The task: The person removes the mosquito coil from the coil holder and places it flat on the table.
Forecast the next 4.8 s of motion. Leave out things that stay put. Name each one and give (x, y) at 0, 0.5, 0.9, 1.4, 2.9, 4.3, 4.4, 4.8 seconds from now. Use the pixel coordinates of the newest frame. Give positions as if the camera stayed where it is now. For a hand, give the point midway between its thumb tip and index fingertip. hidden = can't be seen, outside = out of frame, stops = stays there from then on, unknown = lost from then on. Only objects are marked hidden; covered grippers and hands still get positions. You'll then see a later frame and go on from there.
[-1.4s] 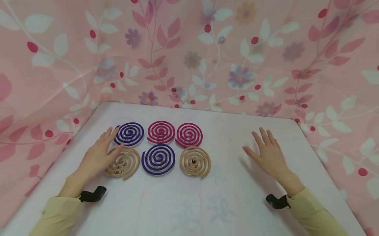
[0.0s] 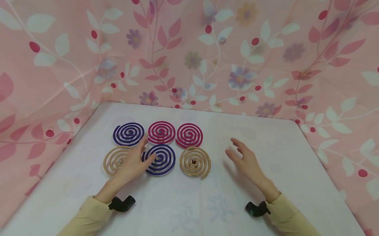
beige spiral mosquito coil: (195, 161) (195, 161) (195, 161) (195, 161) (195, 161) (198, 157) (198, 157) (202, 153)
left hand: (149, 144) (165, 148) (173, 150) (180, 154) (185, 162) (185, 156) (185, 156) (189, 154)
right hand: (228, 145) (221, 144) (219, 144) (215, 149) (209, 157) (211, 156) (211, 156) (215, 154)

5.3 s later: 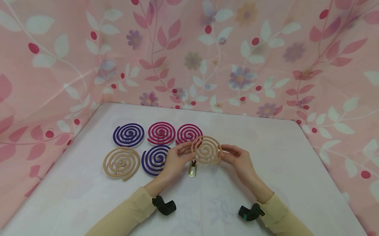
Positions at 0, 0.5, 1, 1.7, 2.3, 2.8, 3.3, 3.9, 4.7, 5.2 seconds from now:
beige spiral mosquito coil: (206, 149) (212, 141) (214, 133) (220, 125) (221, 123) (220, 126) stops
left hand: (193, 149) (198, 140) (201, 131) (207, 122) stops
right hand: (220, 151) (225, 142) (228, 133) (232, 124) (232, 123) (230, 127) stops

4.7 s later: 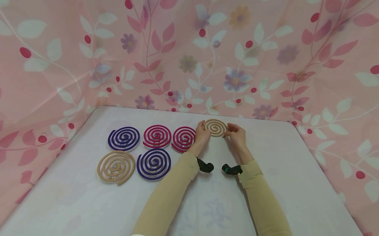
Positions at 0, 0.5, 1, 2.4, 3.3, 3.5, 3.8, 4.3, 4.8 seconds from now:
left hand: (205, 126) (205, 126) (206, 126) (175, 130) (169, 129) (169, 131) (171, 132) stops
right hand: (226, 129) (226, 127) (227, 127) (215, 127) (203, 131) (200, 133) (198, 136) (195, 138) (195, 139)

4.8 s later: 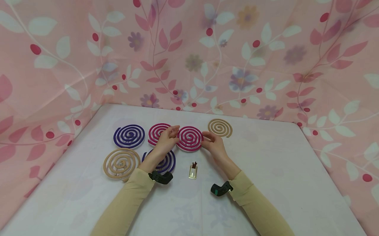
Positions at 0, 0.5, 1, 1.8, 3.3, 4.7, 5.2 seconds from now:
pink spiral mosquito coil: (189, 138) (190, 138) (190, 137) (190, 137) (192, 134) (193, 132) (195, 132)
right hand: (200, 138) (200, 138) (200, 137) (201, 137) (203, 134) (205, 132) (207, 131)

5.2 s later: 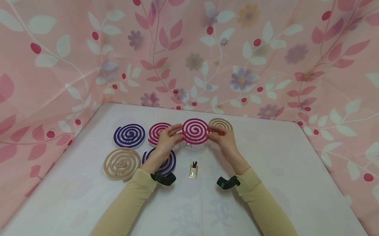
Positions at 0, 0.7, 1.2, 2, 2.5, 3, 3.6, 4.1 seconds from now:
pink spiral mosquito coil: (195, 131) (210, 128) (220, 129) (223, 137) (222, 142) (223, 145) stops
left hand: (180, 129) (195, 126) (205, 127) (208, 136) (209, 139) (210, 140) stops
right hand: (207, 130) (224, 127) (234, 130) (237, 135) (237, 138) stops

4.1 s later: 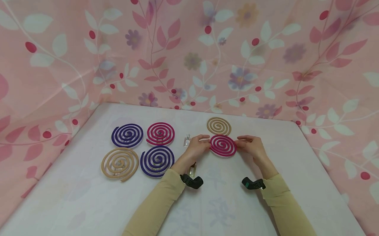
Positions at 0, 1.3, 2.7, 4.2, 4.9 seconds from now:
right hand: (236, 141) (235, 139) (235, 137) (183, 141) (170, 159)

